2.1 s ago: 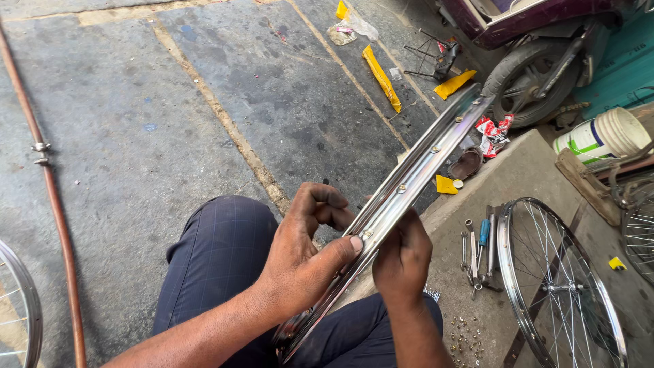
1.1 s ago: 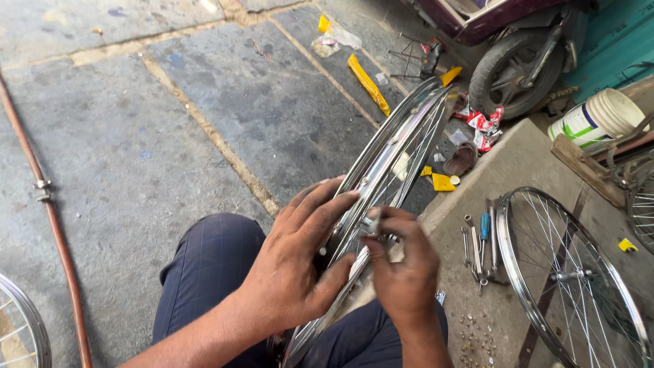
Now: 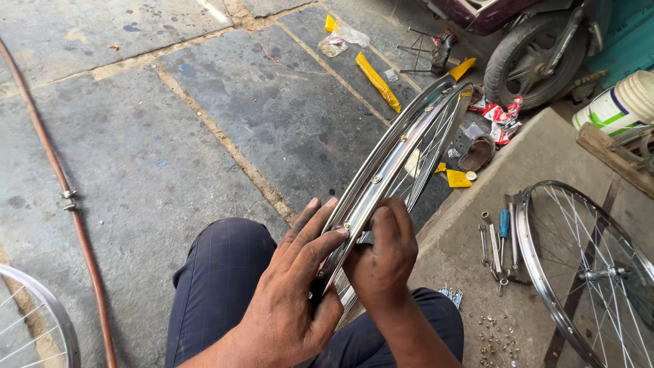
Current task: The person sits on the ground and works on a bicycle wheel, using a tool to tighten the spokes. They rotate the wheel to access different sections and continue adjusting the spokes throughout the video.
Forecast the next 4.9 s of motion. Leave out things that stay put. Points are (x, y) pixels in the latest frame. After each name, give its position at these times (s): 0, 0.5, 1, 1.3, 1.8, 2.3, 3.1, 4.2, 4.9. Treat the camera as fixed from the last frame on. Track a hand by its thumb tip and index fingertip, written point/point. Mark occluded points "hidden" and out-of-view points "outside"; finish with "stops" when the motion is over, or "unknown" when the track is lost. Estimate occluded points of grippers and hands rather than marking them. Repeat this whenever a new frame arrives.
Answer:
chrome spoked bicycle wheel: (380, 204) (381, 203) (379, 206) (381, 205) (391, 217) (390, 221) (397, 216) (386, 217) (397, 223)
small metal spoke key: (365, 237) (372, 233) (378, 229) (373, 234) (399, 248) (385, 256) hidden (379, 254) (386, 259)
left hand: (323, 291)/(340, 233) (325, 292)/(343, 231) (326, 293)/(344, 233) (325, 290)/(343, 230) (317, 325)/(327, 269) (331, 319)/(349, 255) (339, 321)/(363, 256) (323, 314)/(344, 249) (331, 320)/(354, 259)
right hand: (338, 220)/(361, 214) (341, 217)/(356, 198) (356, 246)/(347, 219) (347, 218)/(363, 212) (380, 236)/(391, 224) (364, 257)/(377, 230) (346, 233)/(360, 216) (357, 262)/(362, 248) (368, 237)/(355, 238)

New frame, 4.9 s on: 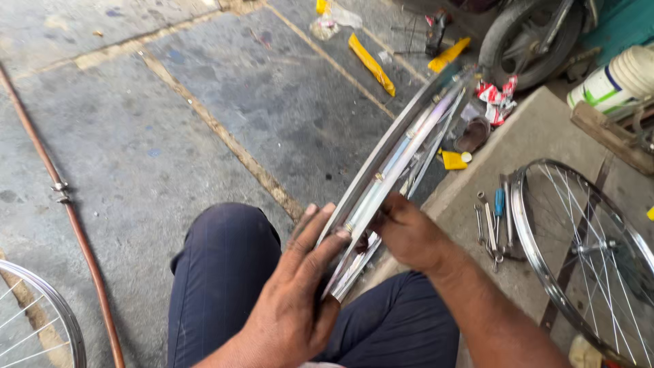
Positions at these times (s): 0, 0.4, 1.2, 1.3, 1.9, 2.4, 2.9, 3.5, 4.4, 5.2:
chrome spoked bicycle wheel: (386, 196) (379, 190) (334, 167) (333, 165) (334, 165) (357, 192) (364, 187) (359, 173) (370, 177) (353, 179)
small metal spoke key: (377, 233) (381, 235) (395, 267) hidden hidden hidden hidden hidden hidden hidden
left hand: (323, 293)/(343, 231) (346, 288)/(332, 222) (342, 264)/(337, 260) (345, 260)/(343, 254) (352, 251)/(350, 255) (386, 215)/(368, 173) (431, 220)/(426, 184) (435, 173)/(437, 134) (449, 178)/(406, 131) outside
right hand: (359, 213)/(346, 215) (349, 219)/(372, 208) (382, 269)/(385, 268) (350, 276)/(372, 264) (340, 270)/(356, 265) (330, 271)/(336, 276) (371, 241)/(367, 247) (502, 191)/(500, 188) outside outside

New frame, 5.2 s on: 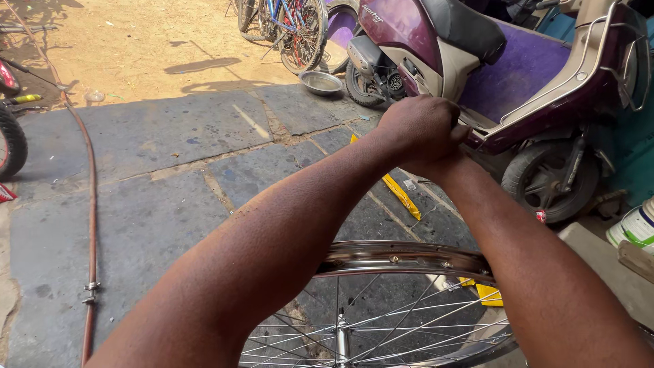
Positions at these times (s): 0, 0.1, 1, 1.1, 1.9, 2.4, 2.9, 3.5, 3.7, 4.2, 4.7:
left hand: (469, 129)/(447, 128) (466, 134)/(444, 134) (487, 142)/(468, 133) (479, 144)/(459, 134) (443, 140)/(429, 134) (435, 137)/(416, 128) (559, 239)/(543, 210) (653, 322)/outside outside outside (468, 147)/(448, 63)
right hand: (382, 153)/(391, 149) (379, 150)/(389, 147) (355, 150)/(365, 146) (358, 151)/(368, 147) (351, 154)/(363, 150) (361, 151)/(374, 146) (332, 161)/(346, 154) (326, 175)/(337, 165) (325, 174)/(337, 164) (326, 172)/(335, 164) (336, 182)/(335, 161)

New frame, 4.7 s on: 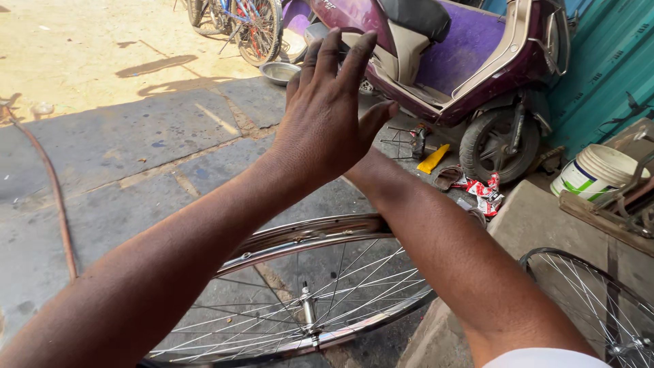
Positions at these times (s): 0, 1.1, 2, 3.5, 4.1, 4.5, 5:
chrome spoked bicycle wheel: (305, 296) (296, 317) (316, 311) (280, 319) (276, 314) (284, 322) (280, 322)
small metal spoke key: hidden (406, 349) (335, 303) hidden (264, 314) (267, 316) (271, 318)
left hand: (393, 113)/(369, 40) (359, 242)/(347, 219) (275, 351)/(286, 277) (230, 367)/(240, 295) (233, 367)/(241, 300) outside/(240, 299) outside/(238, 298)
right hand: (293, 158)/(291, 139) (401, 356)/(400, 343) (324, 320)/(339, 306) (272, 284)/(263, 278) (257, 319)/(265, 291) (249, 303)/(252, 284) (252, 311)/(265, 297)

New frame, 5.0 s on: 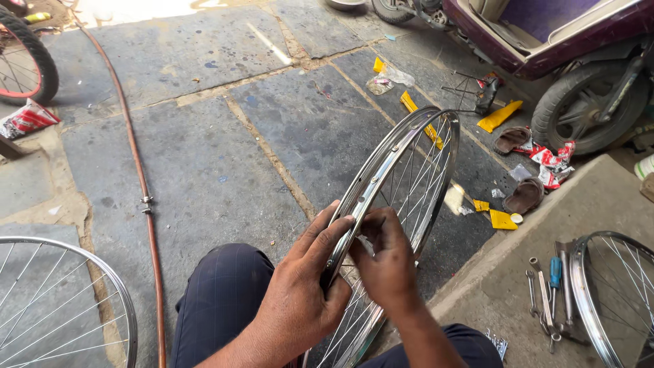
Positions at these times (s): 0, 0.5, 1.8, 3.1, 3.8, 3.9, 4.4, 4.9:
small metal spoke key: (365, 243) (372, 252) (358, 255) (370, 227) (370, 205) (376, 208) stops
left hand: (331, 283)/(345, 218) (327, 317)/(334, 259) (308, 328)/(319, 269) (329, 290)/(323, 221) (339, 253)/(357, 185) (343, 256)/(360, 188) (342, 254)/(357, 194) (346, 255)/(351, 176)
right hand: (346, 235)/(360, 224) (360, 262)/(374, 249) (363, 249)/(374, 239) (351, 215)/(363, 205) (376, 190)/(364, 191) (380, 198)/(369, 192) (361, 208)/(378, 199) (365, 201)/(376, 184)

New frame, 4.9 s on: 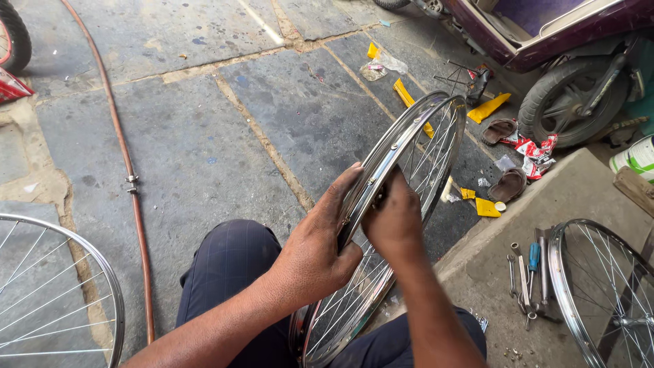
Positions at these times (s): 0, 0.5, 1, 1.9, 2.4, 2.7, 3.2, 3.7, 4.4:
chrome spoked bicycle wheel: (378, 230) (379, 231) (378, 234) (385, 242) (391, 244) (381, 239) (381, 237) (381, 244) (393, 239)
small metal spoke key: (379, 200) (381, 198) (373, 211) (374, 192) (374, 199) (374, 203) (377, 196) (378, 200) (358, 238)
left hand: (346, 244)/(355, 164) (341, 247)/(363, 173) (339, 242)/(350, 174) (343, 243)/(362, 171) (347, 253)/(357, 182) (339, 242)/(343, 171) (338, 249)/(347, 175) (337, 251)/(362, 183) (333, 285)/(356, 221)
right hand: (363, 190)/(376, 174) (361, 193)/(380, 187) (359, 196)/(373, 195) (356, 189)/(373, 177) (363, 210)/(370, 182) (372, 208)/(384, 178) (365, 194)/(375, 182) (360, 196)/(366, 182) (363, 221)/(353, 217)

